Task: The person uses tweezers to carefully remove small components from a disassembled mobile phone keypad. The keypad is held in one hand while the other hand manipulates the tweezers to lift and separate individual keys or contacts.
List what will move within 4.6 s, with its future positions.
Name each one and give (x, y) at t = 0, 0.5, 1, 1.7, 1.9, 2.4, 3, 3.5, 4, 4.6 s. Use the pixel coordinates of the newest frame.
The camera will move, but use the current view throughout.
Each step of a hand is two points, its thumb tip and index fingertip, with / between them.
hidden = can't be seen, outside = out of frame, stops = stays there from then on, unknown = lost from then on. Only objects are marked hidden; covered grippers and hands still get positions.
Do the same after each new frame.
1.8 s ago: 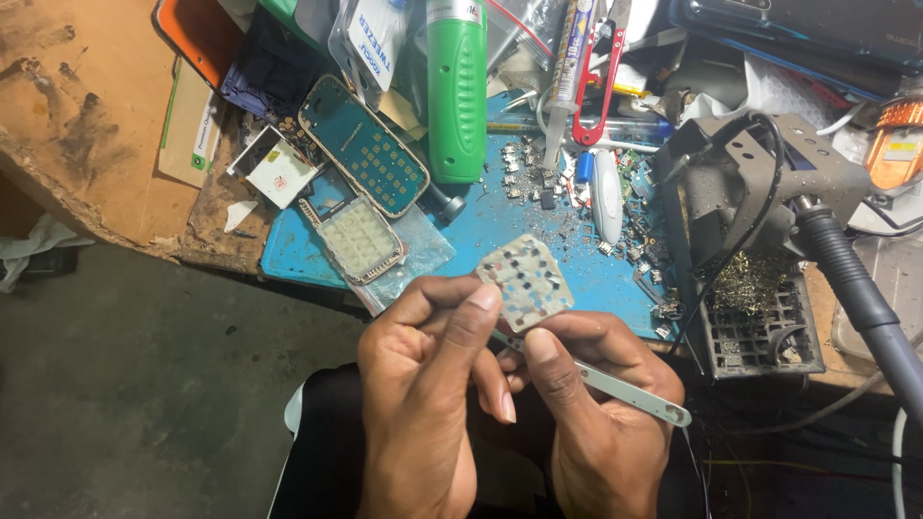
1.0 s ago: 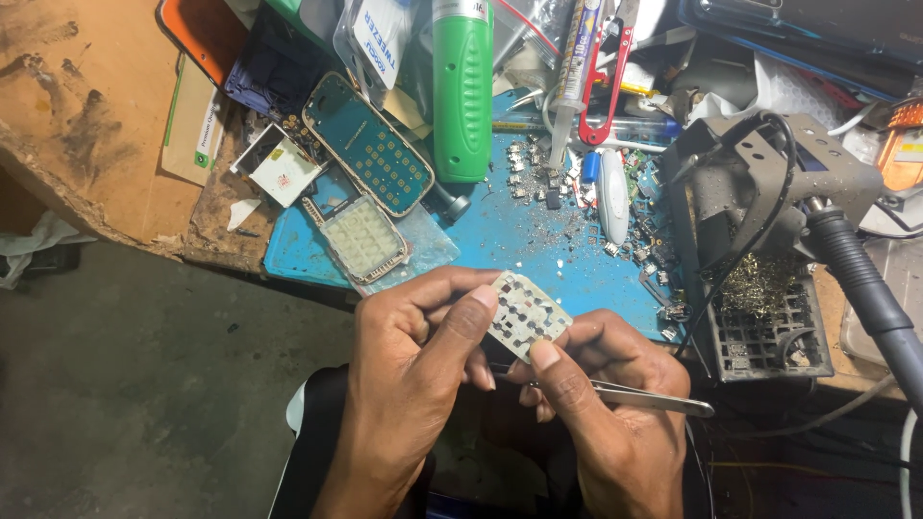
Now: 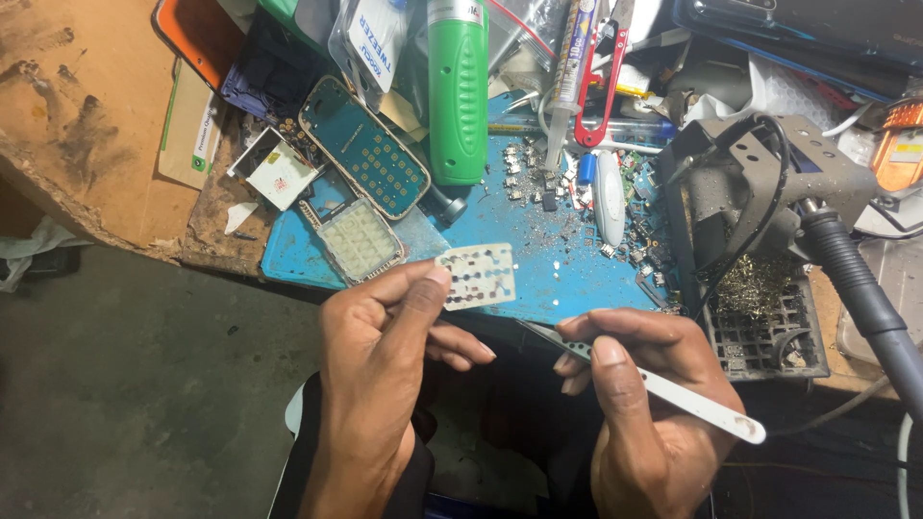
white keypad dome sheet: (476, 277) (463, 265) (460, 264) (461, 265) (461, 262) (484, 267) (492, 274) stops
metal tweezers: (645, 379) (635, 367) (599, 363) (598, 363) (615, 364) (608, 363) (600, 357) (617, 365) (601, 377) (605, 381)
left hand: (441, 272)/(465, 270) (429, 264)/(449, 258) (428, 263)/(449, 254) (429, 264)/(449, 255) (430, 262)/(449, 253) (453, 264)/(473, 258) (465, 268)/(490, 264) stops
right hand: (606, 344)/(601, 323) (589, 333)/(605, 325) (560, 340)/(571, 333) (560, 336)/(573, 333) (577, 336)/(592, 332) (567, 342)/(583, 336) (565, 338)/(578, 330) (576, 338)/(589, 336) (559, 353)/(578, 347) (559, 356)/(578, 351)

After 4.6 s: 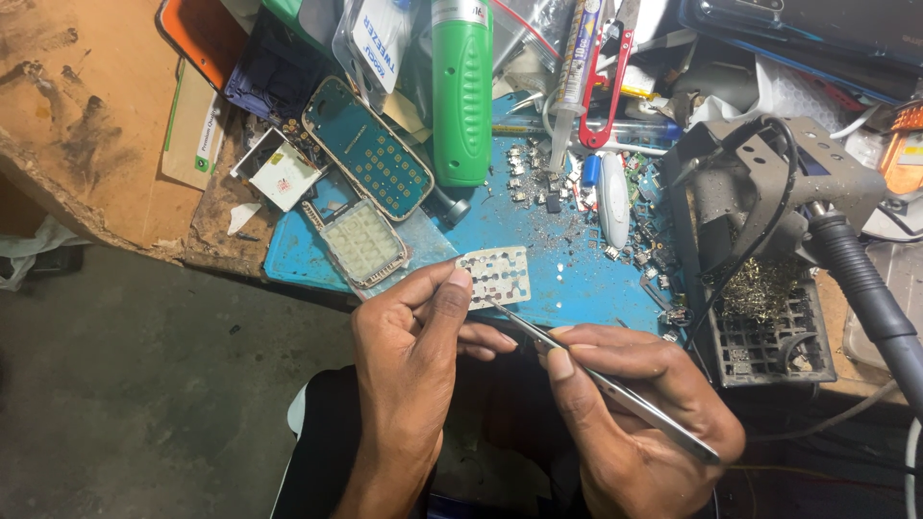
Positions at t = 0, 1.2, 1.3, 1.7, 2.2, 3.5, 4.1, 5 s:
white keypad dome sheet: (492, 277) (494, 278) (496, 278) (493, 277) (489, 275) (442, 251) (454, 258) (465, 260)
metal tweezers: (606, 382) (602, 385) (602, 385) (597, 385) (635, 393) (601, 359) (603, 360) (605, 376)
left hand: (461, 271)/(485, 266) (463, 272)/(487, 270) (463, 271)/(487, 270) (463, 272)/(488, 270) (457, 269)/(480, 262) (403, 258)/(420, 248) (418, 258)/(443, 252) (435, 260)/(463, 257)
right hand: (560, 357)/(579, 351) (557, 360)/(577, 354) (560, 361)/(579, 355) (553, 361)/(569, 355) (584, 357)/(604, 357) (562, 328)/(576, 326) (565, 331)/(580, 330) (566, 344)/(582, 345)

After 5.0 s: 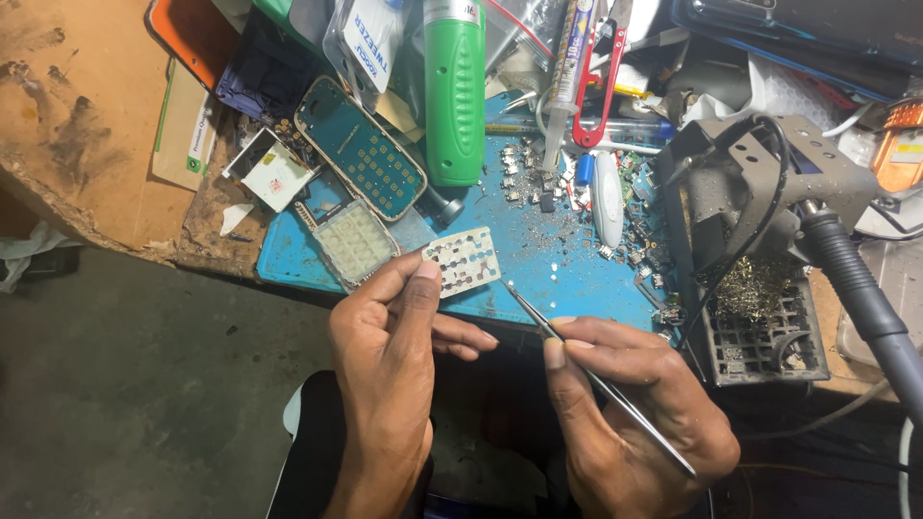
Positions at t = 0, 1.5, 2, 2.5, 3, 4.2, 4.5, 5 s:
white keypad dome sheet: (460, 262) (470, 264) (468, 263) (470, 261) (470, 261) (472, 267) (480, 268) (479, 278)
left hand: (430, 263)/(458, 260) (440, 267)/(463, 256) (438, 263)/(458, 258) (441, 261)/(461, 255) (442, 262)/(459, 256) (443, 271)/(462, 262) (451, 268)/(466, 259) (451, 280)/(467, 271)
right hand: (561, 347)/(577, 348) (569, 345)/(583, 344) (569, 343)/(583, 345) (566, 345)/(583, 339) (567, 345)/(584, 339) (582, 351)/(602, 348) (563, 352)/(587, 350) (554, 360)/(576, 355)

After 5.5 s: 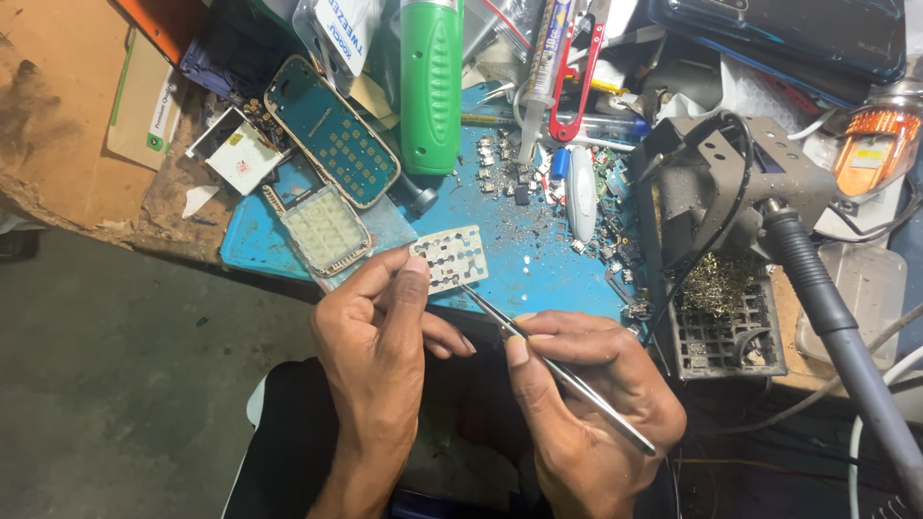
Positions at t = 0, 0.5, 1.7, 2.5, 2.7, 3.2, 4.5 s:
metal tweezers: (558, 369) (546, 379) (542, 376) (556, 368) (554, 369) (545, 382) (556, 370)
right hand: (518, 346)/(539, 344) (504, 356)/(525, 354) (501, 353)/(522, 351) (517, 346)/(539, 344) (516, 348)/(537, 345) (504, 359)/(524, 358) (518, 352)/(539, 347)

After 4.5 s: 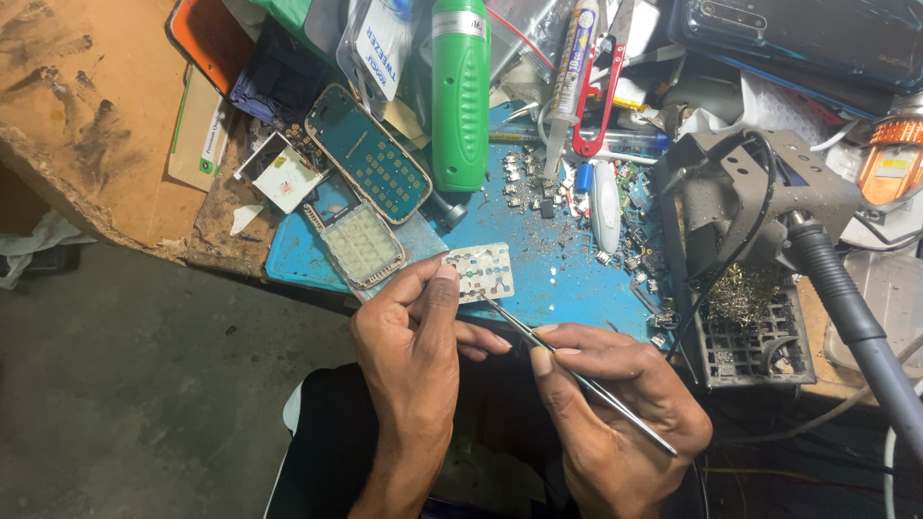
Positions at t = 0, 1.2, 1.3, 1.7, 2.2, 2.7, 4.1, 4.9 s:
white keypad dome sheet: (477, 274) (481, 259) stops

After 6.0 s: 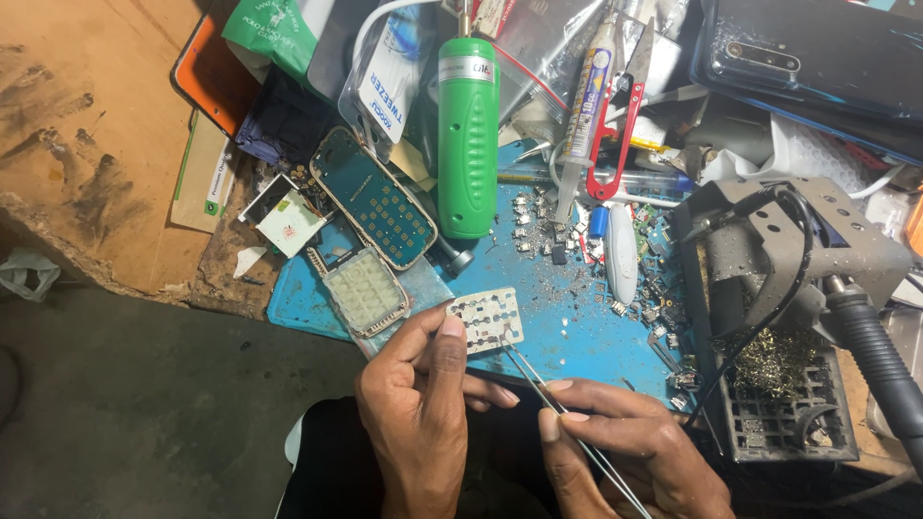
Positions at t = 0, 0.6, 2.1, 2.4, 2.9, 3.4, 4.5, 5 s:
left hand: (453, 319)/(474, 313) (454, 321)/(473, 312) (455, 320)/(474, 310) (455, 323)/(474, 312) (455, 324)/(475, 313) (457, 322)/(476, 311) (451, 321)/(478, 315) (496, 346)/(475, 299)

